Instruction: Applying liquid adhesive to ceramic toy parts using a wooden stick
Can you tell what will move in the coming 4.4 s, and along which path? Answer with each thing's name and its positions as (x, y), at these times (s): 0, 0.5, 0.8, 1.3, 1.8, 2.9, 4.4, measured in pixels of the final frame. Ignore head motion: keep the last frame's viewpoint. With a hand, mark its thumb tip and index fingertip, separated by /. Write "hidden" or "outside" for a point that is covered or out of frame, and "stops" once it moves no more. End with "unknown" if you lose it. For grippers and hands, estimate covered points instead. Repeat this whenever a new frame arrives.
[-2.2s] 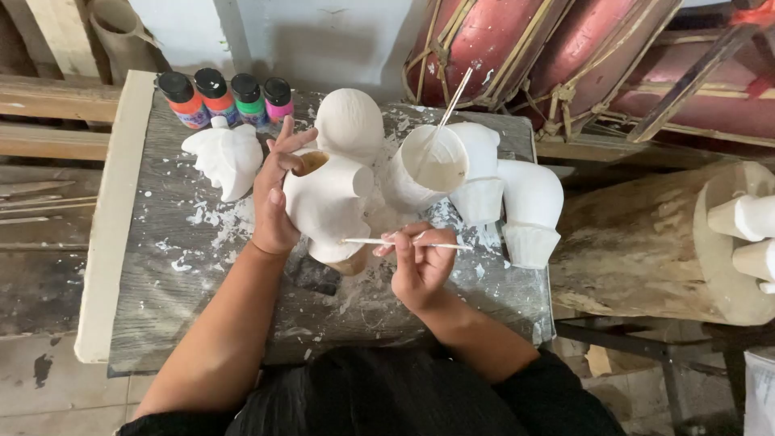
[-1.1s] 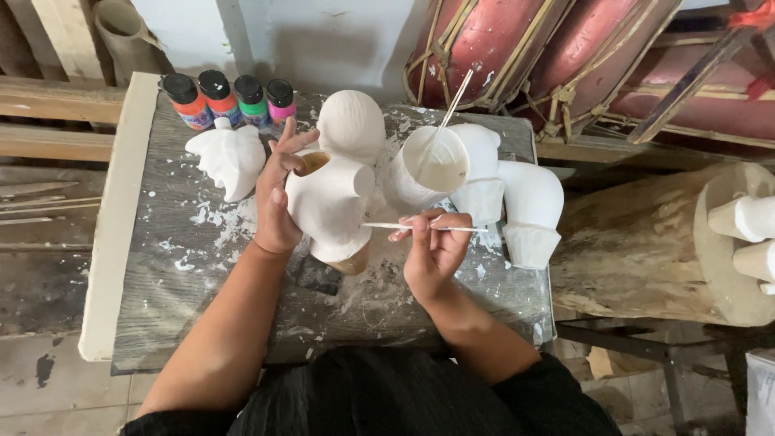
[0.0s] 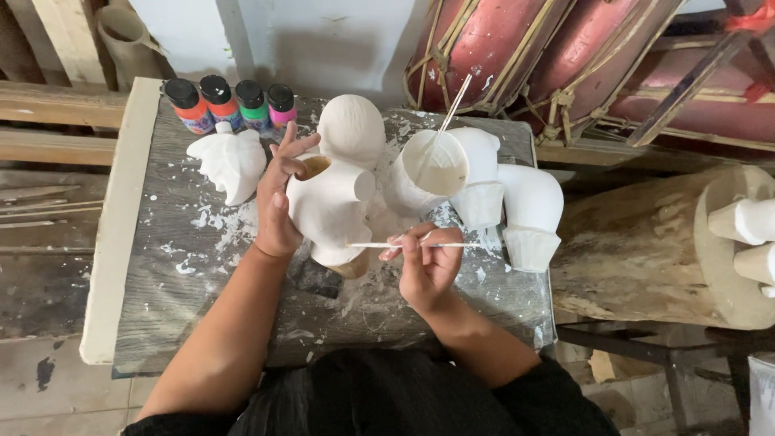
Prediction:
thin white-coated applicator stick: (413, 245) (413, 243) (408, 221) (408, 228) (418, 228) (444, 154) (501, 131)
right hand: (409, 240)/(421, 246) (407, 236)/(420, 242) (415, 221)/(430, 209) (396, 229)/(409, 227) (402, 225)/(414, 226) (442, 153)/(444, 159) (504, 120)/(508, 127)

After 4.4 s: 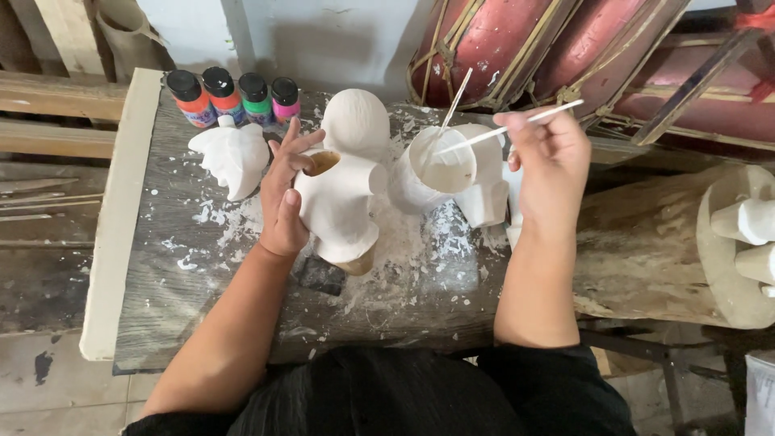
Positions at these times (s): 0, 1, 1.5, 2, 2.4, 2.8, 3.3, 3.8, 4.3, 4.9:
white hollow doll torso: (337, 208) (319, 220) (315, 217) (321, 214) (324, 211) (334, 218) (331, 220) (366, 230) stops
thin white-coated applicator stick: (509, 128) (458, 203) (422, 240) (382, 274) (414, 269) (424, 274) (428, 284) (460, 295) (435, 297) (418, 284)
left hand: (291, 194)/(318, 182) (270, 179)/(302, 196) (285, 178)/(306, 184) (306, 173)/(307, 190) (315, 172)/(304, 195) (335, 165)/(321, 189) (326, 160)/(306, 189) (379, 172)/(348, 189) (377, 175)/(348, 194) (366, 176)/(338, 195)
right hand: (513, 117)/(516, 124) (473, 202)/(484, 187) (413, 242)/(427, 239) (369, 275)/(376, 281) (402, 272)/(409, 276) (419, 279)/(421, 278) (416, 288)/(418, 288) (454, 297)/(451, 296) (424, 303)/(408, 297) (411, 283)/(395, 285)

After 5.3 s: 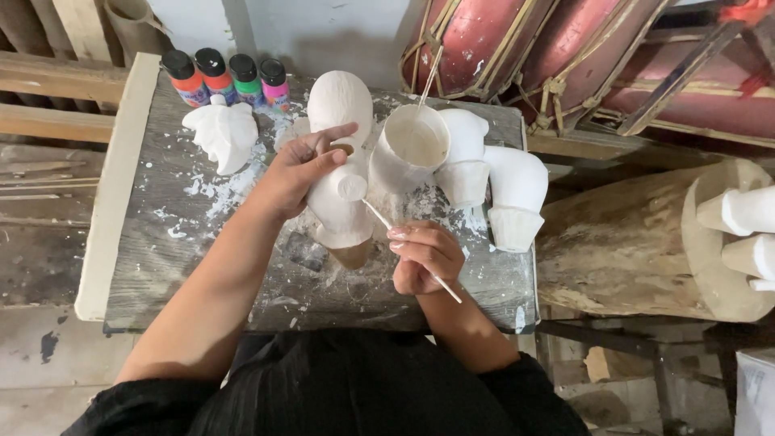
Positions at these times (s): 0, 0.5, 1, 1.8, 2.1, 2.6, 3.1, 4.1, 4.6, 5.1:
thin white-coated applicator stick: (412, 251) (412, 255) (400, 257) (411, 251) (407, 252) (412, 247) (416, 249) (395, 249) (405, 249) (413, 245)
left hand: (347, 152)/(323, 171) (349, 153)/(325, 170) (347, 154)/(324, 172) (350, 151)/(323, 170) (349, 152)/(324, 170) (349, 150)/(324, 169) (349, 151)/(334, 163) (357, 190)/(330, 171) stops

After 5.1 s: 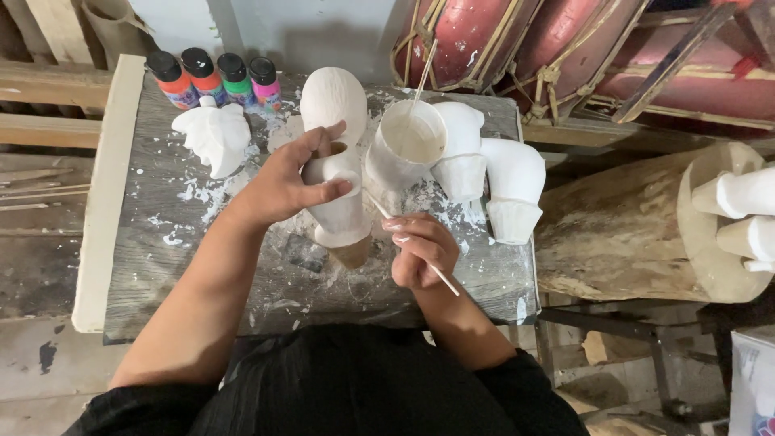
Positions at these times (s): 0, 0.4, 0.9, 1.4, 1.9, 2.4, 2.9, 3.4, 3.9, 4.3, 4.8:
thin white-coated applicator stick: (413, 243) (409, 245) (400, 253) (394, 256) (396, 250) (405, 248) (429, 219) (413, 242) (407, 247) (402, 250) (400, 248)
right hand: (406, 234)/(394, 241) (402, 238)/(392, 245) (394, 248)/(379, 253) (382, 248)/(369, 255) (388, 241)/(374, 248) (399, 236)/(386, 242) (428, 213)/(424, 203) (409, 243)/(403, 235) (402, 249)/(397, 240) (397, 250)/(389, 244) (396, 249)/(387, 243)

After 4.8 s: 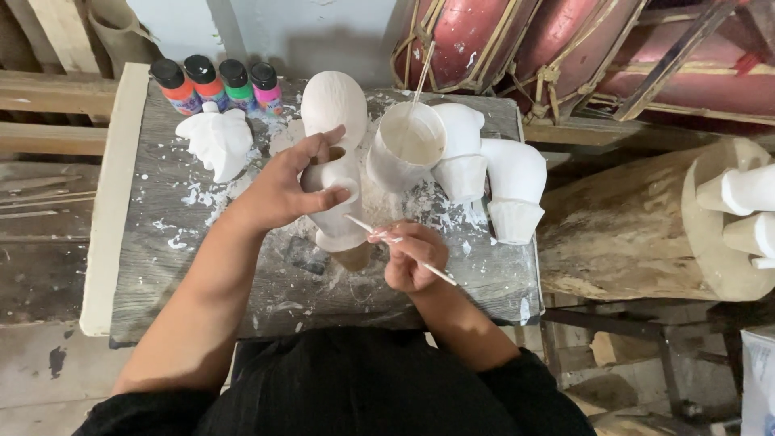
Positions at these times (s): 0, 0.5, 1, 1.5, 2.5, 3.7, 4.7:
thin white-coated applicator stick: (401, 249) (411, 240) (465, 135) (418, 124) (465, 132) (408, 237) (413, 242)
right hand: (397, 250)/(388, 244) (407, 236)/(399, 231) (460, 127)/(459, 121) (406, 137)/(416, 135) (443, 127)/(459, 131) (415, 243)/(425, 242) (420, 246)/(430, 250)

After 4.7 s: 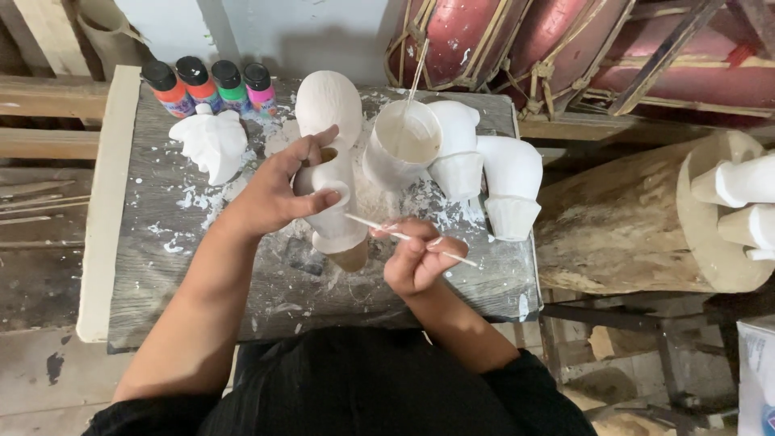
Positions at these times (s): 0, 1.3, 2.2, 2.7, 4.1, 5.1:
right hand: (417, 244)/(427, 248) (414, 242)/(424, 246) (412, 234)/(432, 234) (393, 236)/(414, 237) (406, 228)/(424, 229) (410, 230)/(428, 228)

